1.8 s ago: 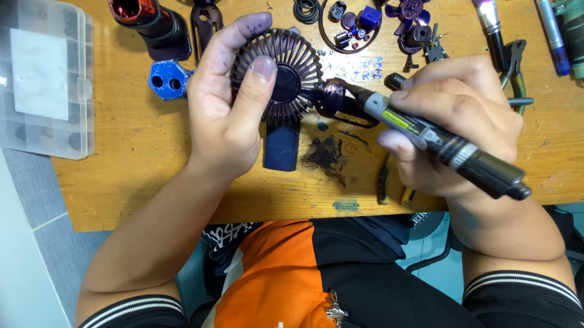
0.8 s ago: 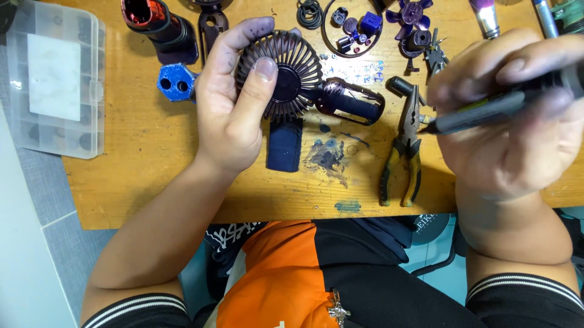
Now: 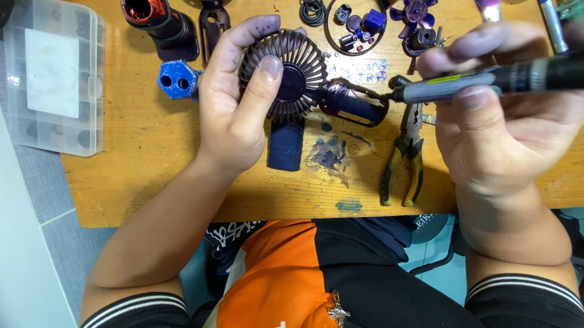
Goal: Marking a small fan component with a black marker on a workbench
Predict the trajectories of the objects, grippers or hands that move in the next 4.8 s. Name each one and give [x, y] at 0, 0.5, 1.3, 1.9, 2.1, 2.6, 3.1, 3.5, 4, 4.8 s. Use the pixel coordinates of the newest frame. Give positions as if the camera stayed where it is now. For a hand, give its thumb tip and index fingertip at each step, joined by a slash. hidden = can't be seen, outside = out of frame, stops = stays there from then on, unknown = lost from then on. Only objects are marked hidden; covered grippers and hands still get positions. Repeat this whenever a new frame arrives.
black marker with grey label: [493, 80] [469, 119] [468, 120] [461, 122] [465, 117] [453, 125] [449, 128] [456, 133] [452, 129] [454, 122]
left hand: [273, 62]/[272, 23] [283, 70]/[283, 32] [286, 71]/[284, 31] [283, 67]/[281, 28] [282, 68]/[280, 28] [282, 65]/[277, 27] [281, 64]/[276, 26] [282, 64]/[277, 27] [287, 66]/[283, 29] [286, 70]/[284, 32]
right hand: [460, 96]/[538, 70] [427, 112]/[515, 103] [433, 114]/[515, 111] [424, 115]/[503, 115] [429, 113]/[506, 108] [416, 124]/[495, 114] [415, 141]/[494, 120] [421, 142]/[501, 125] [417, 137]/[498, 124] [421, 131]/[495, 108]

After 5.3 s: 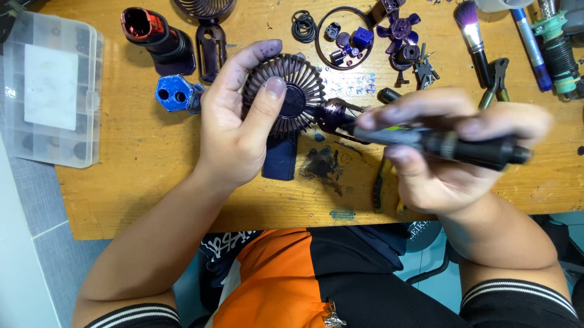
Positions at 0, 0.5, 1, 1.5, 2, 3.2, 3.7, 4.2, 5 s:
black marker with grey label: [433, 141] [451, 137] [442, 144] [435, 152] [436, 148] [424, 159] [424, 153] [441, 147] [450, 141]
right hand: [402, 152]/[473, 133] [415, 137]/[494, 122] [406, 150]/[486, 137] [399, 153]/[479, 150] [401, 152]/[475, 147] [393, 164]/[466, 154] [391, 163]/[463, 148] [407, 152]/[483, 143] [409, 143]/[489, 136]

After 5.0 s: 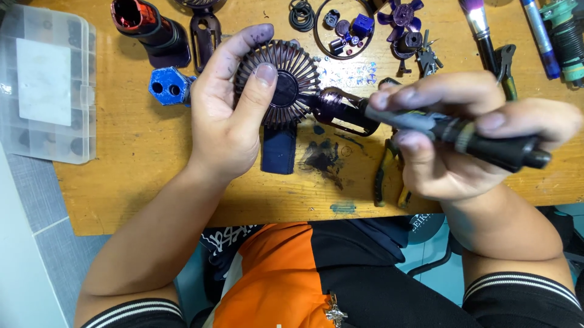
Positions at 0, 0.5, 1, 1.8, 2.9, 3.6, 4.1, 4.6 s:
black marker with grey label: [452, 132] [446, 141] [430, 153] [423, 157] [426, 150] [432, 154] [418, 162] [435, 146]
right hand: [409, 135]/[493, 126] [407, 144]/[489, 139] [395, 159]/[474, 153] [385, 164]/[467, 154] [395, 160]/[469, 145] [397, 169]/[474, 155] [381, 174]/[458, 159] [401, 155]/[477, 141]

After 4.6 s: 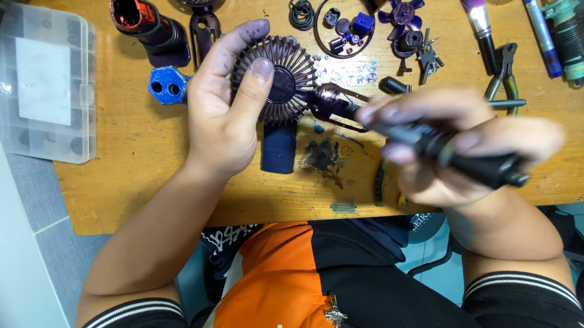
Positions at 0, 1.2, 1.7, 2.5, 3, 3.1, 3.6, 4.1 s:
dark purple handheld fan casing: [295, 88] [293, 83] [285, 78] [281, 74] stops
black marker with grey label: [436, 146] [486, 88] [523, 79] [490, 127] [491, 125] [487, 130] stops
left hand: [265, 65]/[261, 27] [260, 61]/[252, 19] [237, 60]/[234, 8] [234, 54]/[231, 6] [232, 53]/[226, 5] [231, 52]/[226, 5] [234, 54]/[229, 7] [233, 52]/[230, 8]
right hand: [401, 155]/[478, 142] [496, 101]/[499, 55] [533, 100]/[504, 33] [425, 123]/[435, 89] [417, 120]/[433, 91] [415, 126]/[427, 102] [412, 133]/[425, 106] [414, 128]/[425, 103]

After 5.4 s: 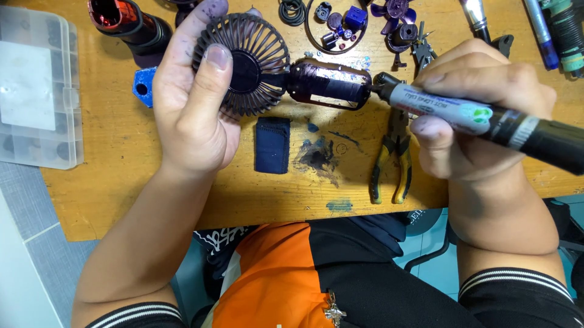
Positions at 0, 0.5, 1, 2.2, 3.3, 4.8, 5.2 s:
black marker with grey label: [484, 121] [481, 122] [480, 127] [478, 122] [470, 131] [459, 131] [467, 136]
right hand: [421, 122]/[436, 86] [413, 117]/[424, 84] [408, 125]/[419, 99] [413, 120]/[423, 85] [397, 130]/[407, 101] [391, 130]/[404, 94] [402, 133]/[411, 107]

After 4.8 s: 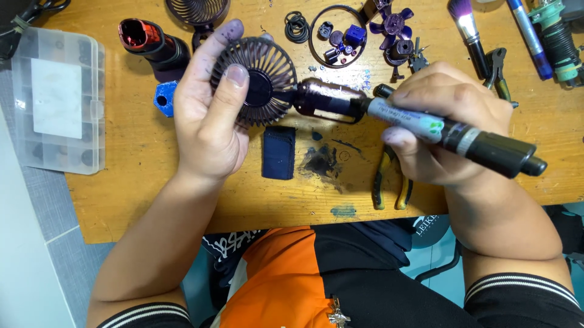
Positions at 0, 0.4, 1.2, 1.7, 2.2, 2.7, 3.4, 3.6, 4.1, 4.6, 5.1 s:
right hand: [387, 135]/[398, 103] [397, 137]/[405, 115] [395, 128]/[406, 98] [390, 140]/[403, 109] [392, 138]/[405, 114] [393, 139]/[401, 113] [381, 144]/[391, 118] [385, 136]/[394, 110] [386, 135]/[395, 106] [383, 131]/[395, 102] [388, 138]/[401, 108]

